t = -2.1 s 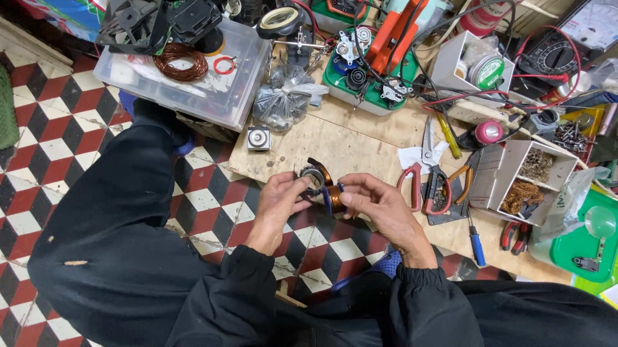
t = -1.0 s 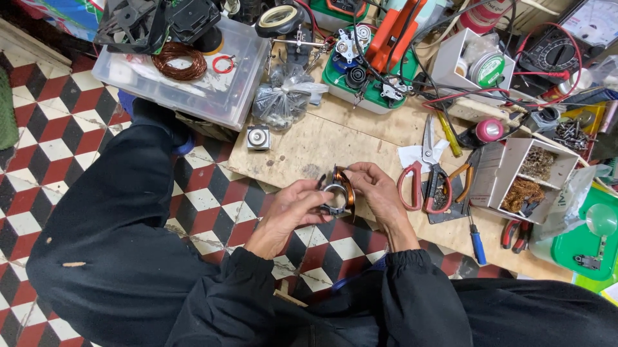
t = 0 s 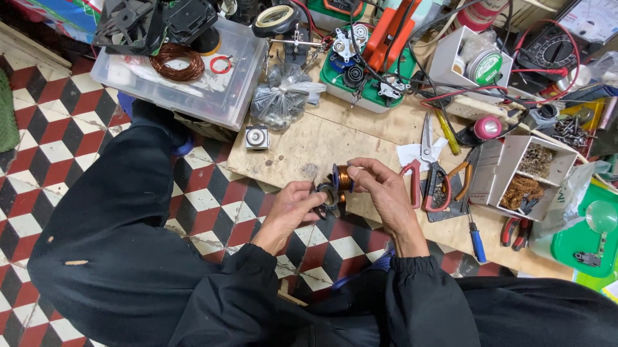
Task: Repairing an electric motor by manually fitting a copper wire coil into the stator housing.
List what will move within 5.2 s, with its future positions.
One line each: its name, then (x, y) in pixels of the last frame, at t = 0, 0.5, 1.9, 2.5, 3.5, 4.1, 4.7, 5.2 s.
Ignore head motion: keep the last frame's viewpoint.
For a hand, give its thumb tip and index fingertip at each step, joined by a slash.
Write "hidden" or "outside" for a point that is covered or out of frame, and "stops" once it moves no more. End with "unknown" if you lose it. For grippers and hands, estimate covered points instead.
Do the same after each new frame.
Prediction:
black motor stator with copper winding: (328, 199) (309, 175) (334, 213) (315, 179) (336, 200) (335, 211) (316, 177) (324, 178)
small blue spool of copper wire: (343, 177) (331, 198) (343, 176) (333, 198) (345, 180) (351, 174) (332, 201) (340, 194)
left hand: (324, 195)/(311, 187) (306, 175)/(292, 170) (328, 209)/(319, 200) (314, 177)/(295, 174) (321, 196)/(329, 186) (327, 208)/(326, 195) (313, 174)/(297, 172) (310, 174)/(314, 165)
right hand: (348, 169)/(350, 163) (338, 195)/(339, 180) (351, 174)/(355, 160) (337, 196)/(343, 179) (352, 179)/(360, 165) (358, 175)/(369, 159) (341, 202)/(346, 183) (345, 188)/(355, 176)

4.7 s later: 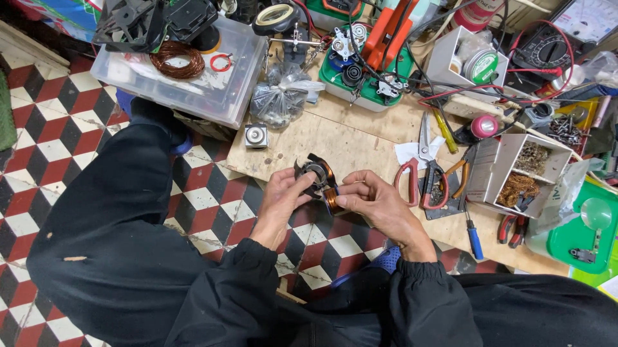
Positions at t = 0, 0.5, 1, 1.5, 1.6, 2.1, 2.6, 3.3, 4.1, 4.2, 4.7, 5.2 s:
black motor stator with copper winding: (315, 176) (323, 176) (337, 210) (335, 214) (334, 213) (318, 176) (345, 170) (392, 227) (395, 222) (392, 215) (367, 173) (367, 173)
small blue spool of copper wire: (331, 200) (338, 193) (350, 179) (351, 177) (351, 177) (338, 198) (352, 200) (403, 192) (449, 202) (437, 201) (381, 212) (381, 192)
left hand: (312, 173)/(296, 171) (309, 172)/(313, 164) (330, 206)/(332, 191) (327, 208)/(328, 195) (325, 209)/(321, 196) (316, 173)/(299, 170) (335, 168)/(331, 158) (390, 227)/(389, 197) (403, 219)/(386, 199) (402, 212)/(380, 192) (368, 172)/(349, 161) (365, 170)/(357, 159)
right hand: (340, 201)/(345, 182) (344, 187)/(354, 175) (355, 177)/(367, 167) (359, 177)/(370, 162) (359, 177)/(370, 162) (347, 197)/(352, 180) (359, 198)/(367, 188) (412, 195)/(422, 184) (461, 211)/(476, 199) (453, 208)/(464, 196) (391, 212)/(399, 198) (383, 193)/(392, 181)

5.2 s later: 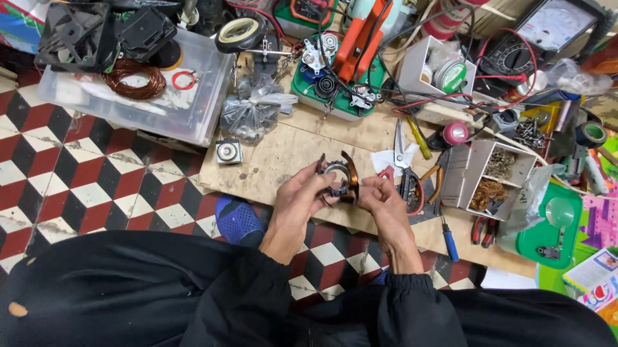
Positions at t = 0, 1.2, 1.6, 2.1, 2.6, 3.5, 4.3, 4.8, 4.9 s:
black motor stator with copper winding: (337, 178) (346, 187) (340, 180) (343, 178) (351, 209) (344, 210) (331, 178) (339, 191) (346, 201)
small blue spool of copper wire: (355, 194) (364, 204) (356, 210) (347, 205) (361, 190) (373, 184) (347, 210) (354, 203) (357, 195)
left hand: (333, 175)/(328, 163) (345, 189)/(327, 177) (338, 181)/(322, 171) (338, 180)/(325, 168) (346, 208)/(340, 194) (340, 211)/(328, 199) (328, 181)/(306, 173) (336, 192)/(326, 181) (342, 201)/(332, 186)
right hand: (357, 195)/(366, 182) (376, 202)/(382, 190) (367, 209)/(373, 195) (354, 204)/(361, 195) (365, 188)/(374, 187) (384, 182)/(391, 178) (354, 208)/(363, 196) (357, 196)/(366, 190) (360, 191)/(370, 186)

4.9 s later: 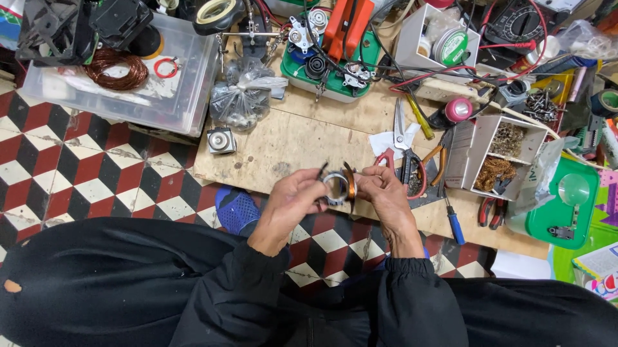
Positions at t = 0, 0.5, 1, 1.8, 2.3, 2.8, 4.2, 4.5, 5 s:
black motor stator with copper winding: (337, 187) (342, 208) (340, 206) (323, 170) (330, 171) (328, 204) (324, 170) (324, 169) (326, 164)
small blue spool of copper wire: (351, 180) (357, 173) (361, 171) (346, 198) (345, 193) (348, 165) (334, 195) stops
left hand: (332, 186)/(323, 172) (341, 209)/(333, 196) (338, 207)/(325, 196) (321, 171)/(301, 166) (323, 173)/(311, 162) (322, 205)/(317, 191) (322, 192)/(309, 194) (324, 169)/(303, 163) (320, 167)/(311, 161)
right hand: (354, 176)/(365, 171) (366, 171)/(376, 167) (370, 166)/(379, 164) (351, 192)/(361, 179) (350, 191)/(360, 179) (355, 164)/(366, 159) (339, 193)/(347, 186) (336, 199)/(344, 186) (338, 200)/(345, 186)

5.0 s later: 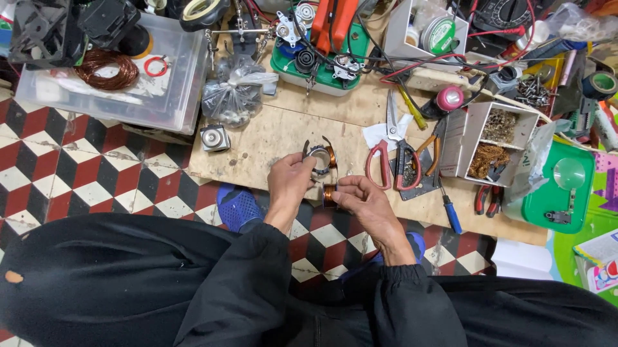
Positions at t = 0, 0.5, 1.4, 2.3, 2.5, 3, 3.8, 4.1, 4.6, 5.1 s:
black motor stator with copper winding: (321, 160) (337, 194) (335, 206) (320, 171) (318, 167) (316, 160) (332, 197) (332, 199) (322, 176) (312, 159)
small blue spool of copper wire: (329, 196) (349, 177) (355, 173) (343, 187) (340, 188) (334, 193) (349, 167) (351, 165) (348, 175) (337, 190)
left hand: (314, 163)/(306, 158) (332, 196)/(325, 180) (325, 211)/(326, 187) (319, 168)/(306, 166) (317, 163)/(301, 165) (313, 156)/(302, 159) (327, 195)/(325, 187) (324, 196)/(322, 191) (319, 174)/(307, 171) (311, 157)/(297, 156)
right hand: (333, 196)/(340, 182) (355, 178)/(361, 168) (359, 171)/(364, 156) (351, 178)/(351, 168) (346, 180)/(348, 170) (338, 189)/(339, 176) (355, 161)/(359, 151) (358, 160)/(361, 149) (359, 169)/(364, 153) (340, 190)/(348, 169)

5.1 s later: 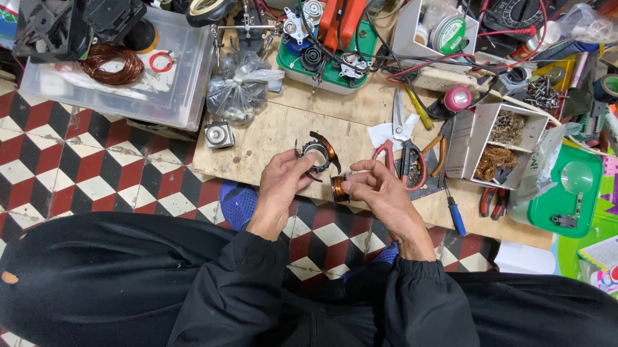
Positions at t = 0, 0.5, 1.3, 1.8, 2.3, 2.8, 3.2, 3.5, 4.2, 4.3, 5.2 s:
black motor stator with copper winding: (316, 157) (320, 158) (337, 196) (334, 204) (330, 192) (314, 159) (318, 163) (330, 193) (328, 203) (328, 200) (315, 157)
small blue spool of copper wire: (340, 188) (338, 188) (347, 169) (353, 165) (354, 164) (335, 191) (338, 187) (341, 175) (347, 168) (347, 168) (336, 189)
left hand: (314, 155)/(300, 153) (316, 156)/(303, 152) (333, 194)/(324, 182) (328, 202)/(320, 191) (327, 191)/(314, 185) (314, 157)/(297, 155) (312, 162)/(304, 159) (323, 191)/(316, 179) (325, 205)/(314, 194) (325, 200)/(313, 191) (311, 157)/(298, 157)
right hand: (344, 188)/(352, 168) (342, 185)/(351, 167) (353, 167)/(357, 154) (357, 164)/(363, 150) (364, 164)/(369, 149) (337, 189)/(344, 175) (342, 184)/(352, 172) (344, 175)/(353, 164) (355, 166)/(363, 158) (355, 166)/(363, 159) (339, 187)/(349, 171)

